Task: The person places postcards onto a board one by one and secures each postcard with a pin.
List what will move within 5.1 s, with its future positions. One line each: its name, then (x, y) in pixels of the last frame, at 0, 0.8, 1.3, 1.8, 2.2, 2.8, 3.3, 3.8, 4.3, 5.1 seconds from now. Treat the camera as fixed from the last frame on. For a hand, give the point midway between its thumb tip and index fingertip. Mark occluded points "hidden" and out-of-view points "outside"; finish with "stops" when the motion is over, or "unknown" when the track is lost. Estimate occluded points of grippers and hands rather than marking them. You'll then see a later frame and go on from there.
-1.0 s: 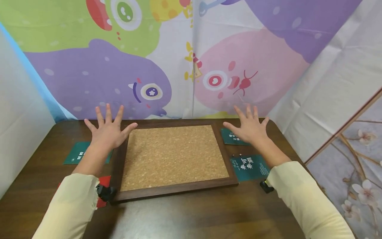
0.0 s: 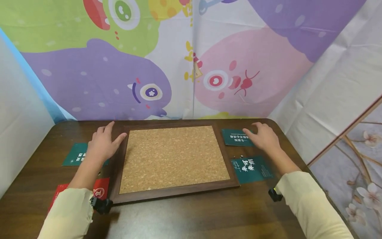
green postcard with two lines of white text (一生很短): (238, 137) (238, 137) (238, 137) (238, 136) (238, 136) (238, 136) (240, 136) (244, 134) (239, 132) (223, 132)
left hand: (121, 126) (123, 139) (125, 145) stops
right hand: (244, 126) (249, 136) (250, 139) (248, 144) (248, 145) (250, 139) (251, 134) (255, 131) (251, 129) (236, 128)

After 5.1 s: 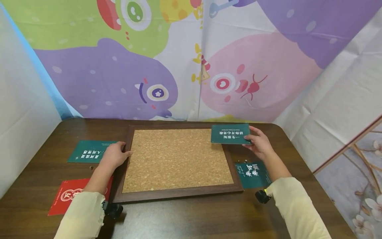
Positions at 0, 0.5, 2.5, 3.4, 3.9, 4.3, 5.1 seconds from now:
green postcard with two lines of white text (一生很短): (230, 134) (221, 133) (185, 134) (170, 137) (164, 139) (160, 140) (157, 142)
right hand: (241, 131) (233, 130) (198, 130) (185, 132) (178, 135) (174, 136) (172, 136)

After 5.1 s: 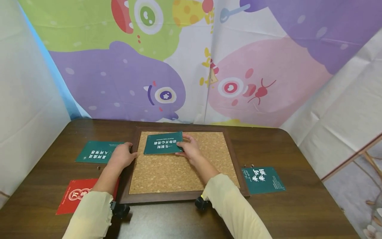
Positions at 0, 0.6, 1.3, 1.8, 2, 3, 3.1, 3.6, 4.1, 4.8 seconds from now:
right hand: (178, 138) (179, 141) (179, 142) (179, 142) (179, 142) (184, 140) (184, 140) (191, 138) (199, 137) (211, 137)

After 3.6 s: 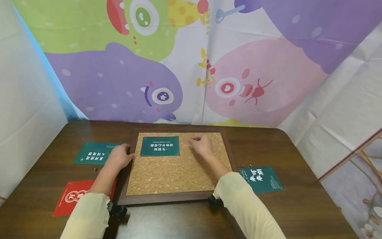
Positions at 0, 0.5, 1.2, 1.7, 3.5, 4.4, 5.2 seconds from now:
right hand: (188, 139) (196, 138) (208, 137) (218, 137) (242, 152) (245, 162) (246, 164)

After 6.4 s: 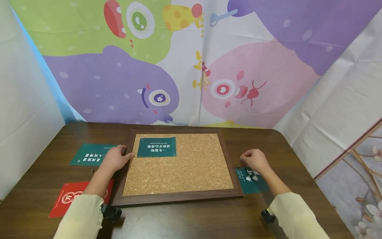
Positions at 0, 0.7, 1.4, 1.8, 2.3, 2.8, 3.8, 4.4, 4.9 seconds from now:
small metal thumbtack: (241, 158) (233, 154) (221, 150) (215, 148) (207, 148) (201, 148) (190, 150) (185, 152) (182, 153)
left hand: (131, 149) (133, 145) (141, 143) (145, 144) (150, 144) (154, 144) (160, 146) (163, 149) (164, 152)
right hand: (237, 157) (229, 153) (218, 149) (212, 148) (204, 147) (199, 147) (188, 149) (183, 152) (181, 152)

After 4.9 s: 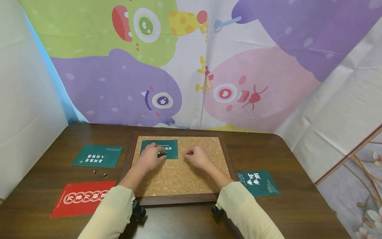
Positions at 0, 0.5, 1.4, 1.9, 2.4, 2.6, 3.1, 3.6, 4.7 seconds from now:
small metal thumbtack: (184, 155) (180, 157) (176, 157) stops

